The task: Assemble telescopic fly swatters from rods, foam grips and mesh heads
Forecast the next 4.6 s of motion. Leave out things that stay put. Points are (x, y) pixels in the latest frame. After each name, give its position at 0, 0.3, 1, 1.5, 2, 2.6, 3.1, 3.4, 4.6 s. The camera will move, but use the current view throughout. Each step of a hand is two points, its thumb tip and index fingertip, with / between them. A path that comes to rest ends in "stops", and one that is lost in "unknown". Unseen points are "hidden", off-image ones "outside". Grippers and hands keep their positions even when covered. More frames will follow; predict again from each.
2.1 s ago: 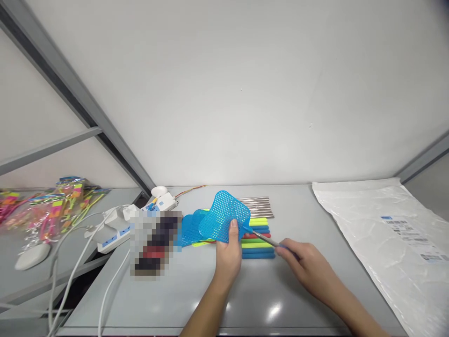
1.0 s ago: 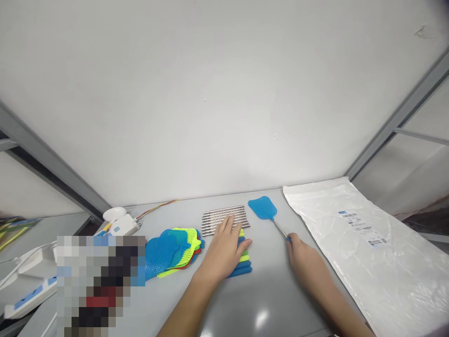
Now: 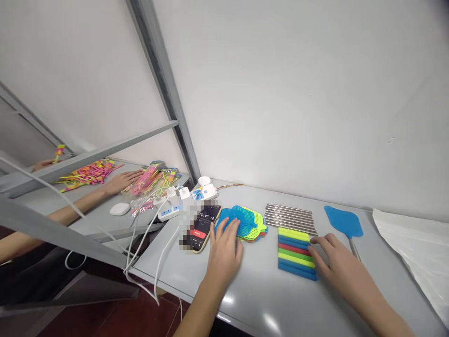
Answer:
telescopic metal rod: hidden hidden (283, 186) (356, 256) (406, 313) outside (419, 314) (359, 300) (209, 239)
blue foam grip: (297, 272) (297, 272) (298, 271) (296, 278) (303, 288) (317, 293) (326, 300) (314, 294) (220, 287)
left hand: (235, 239)/(240, 223) (236, 241)/(243, 229) (284, 272)/(288, 269) (282, 279)/(288, 280) (308, 295)/(311, 288) (337, 301)/(336, 303) (346, 312)/(350, 311) (332, 303)/(340, 308) (210, 250)/(217, 262)
right hand: (312, 248)/(311, 243) (288, 203)/(286, 205) (288, 190)/(286, 190) (349, 262)/(356, 278) outside/(413, 334) outside (419, 283)/(431, 330) (351, 282)/(356, 313) (221, 236)/(223, 235)

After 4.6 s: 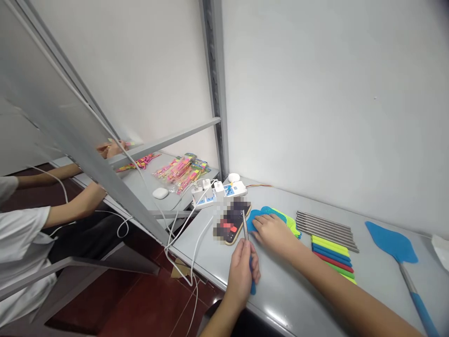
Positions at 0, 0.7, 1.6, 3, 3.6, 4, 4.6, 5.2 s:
telescopic metal rod: (246, 230) (308, 239) (317, 245) (329, 255) (319, 249) (331, 247) (333, 256) (325, 248)
blue foam grip: (252, 278) (307, 278) (310, 287) (317, 296) (333, 308) (361, 283) (382, 309) outside
blue mesh swatter head: (265, 215) (342, 192) (339, 195) (347, 205) (302, 191) (285, 194) (279, 211) (265, 203)
left hand: (248, 240)/(253, 253) (307, 248)/(318, 260) (311, 250)/(327, 273) (327, 257)/(329, 287) (317, 244)/(328, 263) unknown
right hand: (255, 231)/(255, 229) (374, 192)/(369, 193) (372, 194)/(368, 194) (351, 210)/(338, 214) (347, 232)/(324, 227) (345, 265)/(329, 263) (352, 277)/(335, 277) (357, 278)/(348, 279)

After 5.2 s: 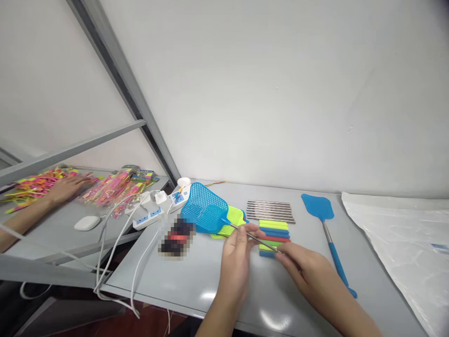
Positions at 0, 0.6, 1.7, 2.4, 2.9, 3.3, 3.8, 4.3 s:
telescopic metal rod: (255, 239) (236, 229) (233, 222) (225, 217) (215, 212) (204, 211) (212, 210) (217, 198)
blue foam grip: (344, 288) (360, 291) (378, 289) (384, 288) (415, 295) (408, 288) (401, 281) (388, 272)
blue mesh swatter head: (206, 208) (160, 191) (139, 180) (118, 172) (89, 166) (103, 167) (119, 173) (139, 155)
left hand: (242, 226)/(256, 229) (206, 211)/(219, 215) (244, 225)/(259, 233) (239, 219)/(252, 222) (218, 208)/(231, 213) (216, 210)/(230, 212) (218, 209)/(231, 211) (223, 197)/(235, 200)
right hand: (280, 258)/(277, 259) (289, 261)/(294, 275) (296, 253)/(301, 267) (304, 255)/(313, 265) (328, 261)/(325, 263) (339, 263)/(329, 254) (346, 265)/(321, 248) (334, 255)/(322, 243)

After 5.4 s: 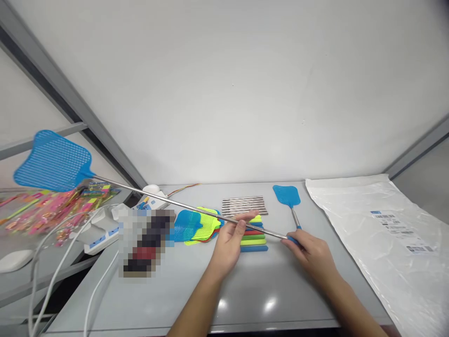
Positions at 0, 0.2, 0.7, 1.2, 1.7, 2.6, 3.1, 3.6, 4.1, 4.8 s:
telescopic metal rod: (193, 209) (204, 216) (222, 220) (216, 213) (244, 231) (247, 232) (308, 217) (301, 215) (295, 210) (288, 211)
blue foam grip: (296, 242) (300, 241) (299, 242) (292, 245) (291, 246) (271, 248) (323, 237) (309, 229) (301, 222) (296, 225)
blue mesh swatter head: (54, 163) (86, 184) (124, 190) (111, 170) (177, 215) (203, 209) (292, 186) (292, 190) (286, 188) (275, 189)
left hand: (241, 219)/(251, 216) (190, 209)/(210, 204) (223, 214)/(238, 211) (200, 214)/(213, 208) (199, 215)/(214, 216) (218, 214)/(226, 210) (251, 219)/(252, 212) (251, 229)/(256, 225) stops
right hand: (286, 241)/(289, 242) (291, 240)/(294, 240) (290, 241)/(293, 240) (283, 243)/(284, 242) (288, 244)/(290, 242) (263, 244)/(264, 244) (315, 238)/(315, 235) (304, 228)/(307, 231) (297, 225)/(299, 225) (296, 219)/(298, 226)

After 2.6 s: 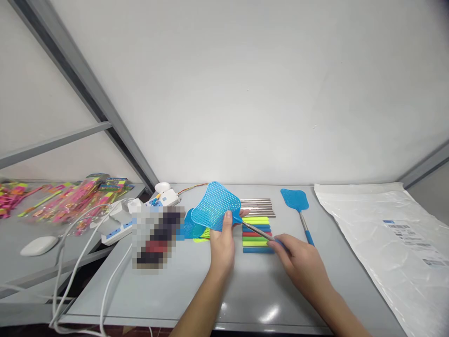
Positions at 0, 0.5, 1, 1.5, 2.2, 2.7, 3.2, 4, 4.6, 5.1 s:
telescopic metal rod: (258, 231) (318, 223) (310, 220) (304, 215) (297, 215) stops
blue foam grip: (285, 247) (335, 242) (321, 233) (312, 226) (307, 228) (312, 252) stops
blue mesh swatter head: (216, 207) (301, 191) (301, 195) (294, 193) (284, 193) stops
telescopic metal rod: hidden hidden hidden hidden hidden hidden hidden (248, 202) (249, 169) (284, 237)
blue foam grip: (258, 250) (258, 250) (258, 250) (258, 250) (258, 250) (258, 250) (258, 250) (262, 252) (253, 254) (260, 263)
left hand: (230, 213)/(237, 209) (262, 220)/(262, 213) (261, 230)/(266, 226) (260, 229)/(265, 227) (259, 228)/(265, 226) (197, 230)/(206, 218) (209, 226)/(212, 227) (248, 262)/(250, 254) (248, 260)/(253, 255) (264, 267)/(268, 258)
right hand: (273, 244)/(273, 245) (325, 243)/(325, 240) (314, 232)/(316, 236) (306, 229)/(308, 230) (305, 223)/(307, 230) (299, 227)/(304, 229) (259, 210)/(262, 214) (236, 200)/(238, 202) (247, 172)/(246, 170) (298, 197)/(291, 220)

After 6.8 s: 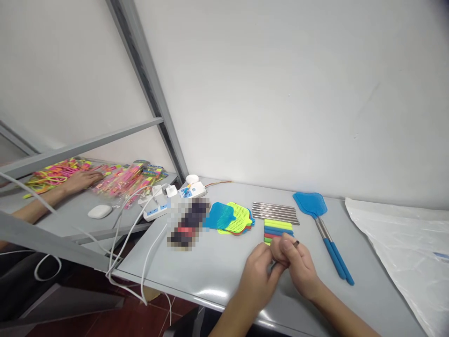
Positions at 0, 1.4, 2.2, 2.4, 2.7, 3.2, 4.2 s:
telescopic metal rod: (289, 249) (221, 231) (231, 230) (245, 229) (260, 225) (265, 232) (276, 249)
blue foam grip: (272, 265) (228, 272) (246, 273) (251, 273) hidden hidden hidden
blue mesh swatter head: (219, 216) (220, 220) (229, 184) (247, 180) (269, 189) (278, 202) (289, 217)
left hand: (281, 263)/(283, 263) (225, 239)/(234, 239) (235, 237)/(239, 241) (247, 229)/(251, 244) (263, 227)/(269, 234) unknown
right hand: (284, 241)/(287, 260) (218, 206)/(220, 202) (233, 170)/(239, 175) (263, 165)/(264, 172) (289, 180)/(289, 184) (298, 197)/(302, 198) (288, 238)/(285, 239)

